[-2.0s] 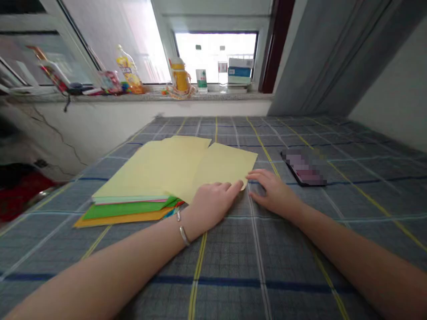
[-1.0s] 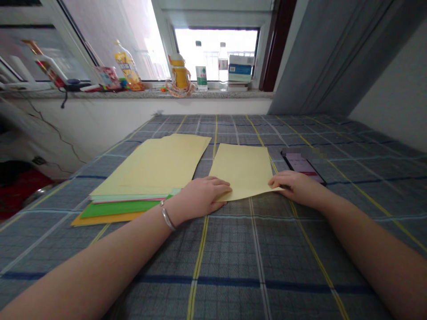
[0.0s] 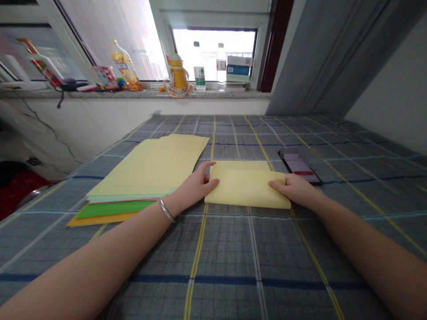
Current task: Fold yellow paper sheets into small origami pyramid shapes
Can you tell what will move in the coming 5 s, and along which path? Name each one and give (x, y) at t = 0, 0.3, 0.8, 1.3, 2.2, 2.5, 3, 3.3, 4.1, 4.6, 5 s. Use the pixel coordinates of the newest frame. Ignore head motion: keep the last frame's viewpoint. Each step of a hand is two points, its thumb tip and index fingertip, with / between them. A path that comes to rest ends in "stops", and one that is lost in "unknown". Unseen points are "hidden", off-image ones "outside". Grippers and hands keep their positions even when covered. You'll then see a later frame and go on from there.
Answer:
pale yellow paper sheet: (244, 184) (244, 184) (247, 181) (246, 181) (246, 187) (250, 197) (249, 195) (249, 193) stops
left hand: (220, 181)/(217, 167) (218, 178)/(219, 168) (220, 182)/(222, 176) (218, 178)/(213, 165) (220, 177)/(221, 174) (222, 184)/(221, 181) (222, 183)/(216, 165) (221, 180)/(219, 166) stops
right hand: (269, 184)/(269, 190) (268, 181)/(270, 184) (271, 177)/(268, 178) (270, 178)/(266, 179) (270, 183)/(269, 187) (272, 189)/(275, 194) (272, 180)/(279, 186) (271, 176)/(275, 180) (276, 170)/(281, 159) (275, 171)/(276, 160) (275, 171)/(274, 159)

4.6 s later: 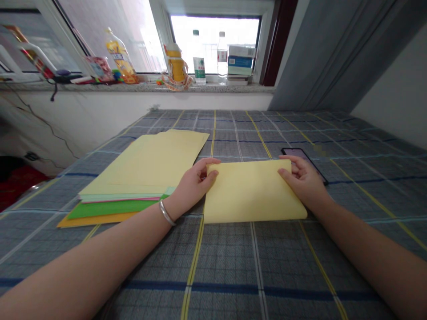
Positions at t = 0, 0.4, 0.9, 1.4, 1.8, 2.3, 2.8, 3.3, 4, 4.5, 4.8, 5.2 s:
pale yellow paper sheet: (252, 191) (251, 191) (251, 193) (250, 195) (250, 193) (250, 192) (250, 192) (247, 182) (245, 181) (246, 181) stops
left hand: (219, 174)/(220, 164) (217, 172)/(220, 164) (227, 178)/(223, 164) (225, 178)/(220, 166) (218, 170)/(217, 166) (216, 169)/(216, 162) (215, 168)/(215, 163) (218, 162)/(215, 159) (215, 167)/(217, 169) (223, 171)/(233, 170) (225, 170)/(231, 171) (240, 182)/(231, 173)
right hand: (278, 170)/(279, 159) (278, 170)/(277, 157) (275, 172)/(277, 164) (275, 173)/(274, 163) (276, 172)/(276, 161) (278, 171)/(278, 157) (276, 171)/(276, 163) (269, 167)/(267, 162) (265, 168)/(263, 165) stops

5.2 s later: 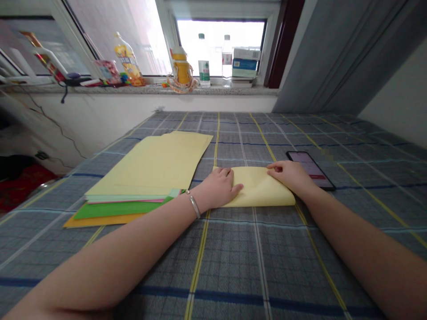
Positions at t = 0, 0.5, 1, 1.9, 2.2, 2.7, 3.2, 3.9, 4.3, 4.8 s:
left hand: (244, 186)/(235, 176) (251, 195)/(241, 174) (252, 196)/(248, 175) (258, 211)/(254, 177) (253, 213)/(251, 177) (238, 214)/(244, 181) (228, 213)/(234, 182) (216, 211)/(228, 181) (238, 213)/(234, 181) (247, 204)/(243, 203)
right hand: (268, 172)/(267, 169) (269, 171)/(268, 168) (269, 171)/(267, 168) (253, 207)/(257, 191) (255, 211)/(258, 193) (266, 211)/(278, 198) (276, 211)/(292, 203) (282, 211)/(295, 203) (263, 215)/(267, 204) (252, 201)/(256, 202)

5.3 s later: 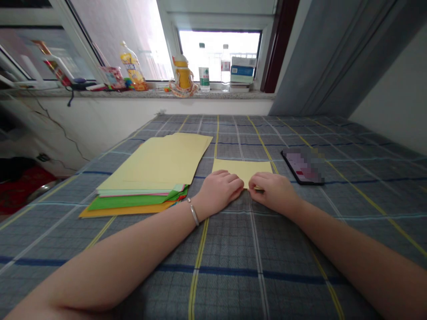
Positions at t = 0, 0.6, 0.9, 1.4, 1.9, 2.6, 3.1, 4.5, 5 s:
pale yellow paper sheet: (244, 173) (239, 166) (240, 168) (239, 171) (243, 174) (245, 175) (246, 176) (247, 173) (235, 174)
left hand: (243, 189)/(238, 189) (225, 175)/(225, 176) (228, 180)/(230, 181) (241, 194)/(240, 193) (238, 192)/(232, 191) (218, 177)/(214, 180) (220, 181)/(215, 179) (212, 172)/(217, 170) (217, 164)/(210, 152)
right hand: (252, 188)/(252, 191) (274, 174)/(273, 175) (265, 178)/(266, 172) (247, 194)/(250, 194) (252, 194)/(254, 197) (259, 196)/(260, 199) (259, 197)/(260, 199) (283, 179)/(272, 183) (266, 180)/(264, 182)

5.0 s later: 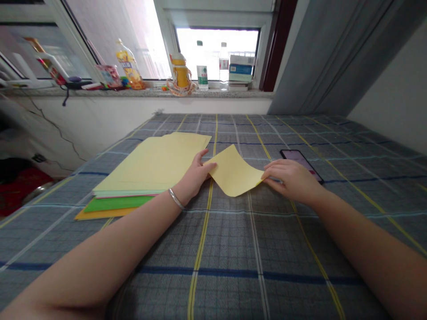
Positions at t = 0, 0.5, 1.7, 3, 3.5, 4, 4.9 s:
pale yellow paper sheet: (234, 173) (244, 180) (247, 182) (250, 182) (246, 182) (250, 190) (264, 172)
left hand: (216, 164)/(209, 151) (230, 168)/(235, 159) (235, 175)/(241, 167) (232, 170)/(232, 163) (228, 167)/(227, 163) (240, 171)/(242, 161) (238, 176)/(235, 176)
right hand: (265, 179)/(263, 181) (260, 177)/(261, 181) (259, 176)/(258, 173) (264, 169)/(265, 166) (261, 170)/(261, 168) (253, 172)/(253, 172) (273, 160)/(271, 162)

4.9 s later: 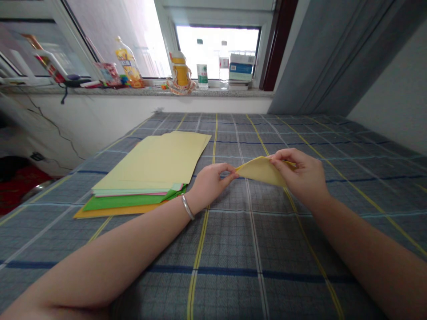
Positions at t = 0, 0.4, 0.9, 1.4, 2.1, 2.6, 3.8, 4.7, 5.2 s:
pale yellow paper sheet: (264, 171) (253, 181) (250, 184) (247, 180) (246, 181) (245, 187) (246, 187) (249, 188) (247, 191)
left hand: (237, 175)/(235, 175) (242, 174)/(243, 172) (242, 176)/(240, 180) (235, 170)/(232, 169) (226, 167)/(225, 165) (224, 176)/(227, 174) (226, 178)/(235, 180) (242, 193)/(243, 178) (242, 195)/(242, 178)
right hand: (272, 159)/(271, 162) (258, 173)/(256, 174) (254, 175)/(253, 176) (259, 171)/(256, 171) (261, 168)/(258, 164) (258, 176)/(253, 174) (259, 176)/(255, 178) (259, 173)/(255, 173) (241, 200)/(248, 188)

